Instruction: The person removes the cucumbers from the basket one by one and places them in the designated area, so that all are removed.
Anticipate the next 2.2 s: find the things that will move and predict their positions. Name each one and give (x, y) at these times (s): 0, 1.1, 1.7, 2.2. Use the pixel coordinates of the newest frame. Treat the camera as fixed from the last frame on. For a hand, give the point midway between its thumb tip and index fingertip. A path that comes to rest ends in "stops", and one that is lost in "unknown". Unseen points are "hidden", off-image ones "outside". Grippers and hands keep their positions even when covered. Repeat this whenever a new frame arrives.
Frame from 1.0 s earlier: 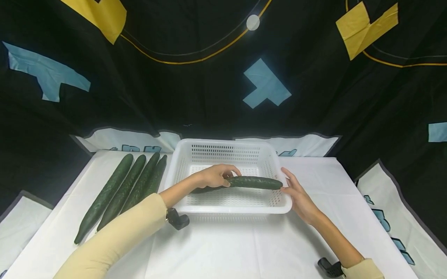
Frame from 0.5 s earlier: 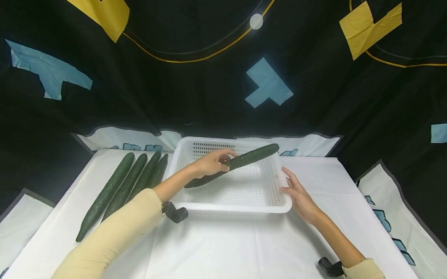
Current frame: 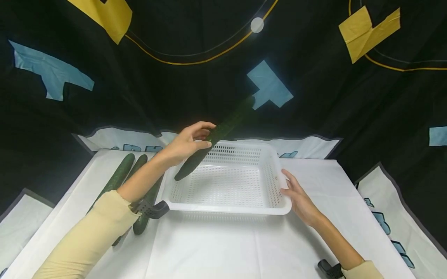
long dark green cucumber: (215, 137) (101, 171) (91, 188) (91, 193)
left hand: (208, 135) (104, 157) (95, 172) (96, 177)

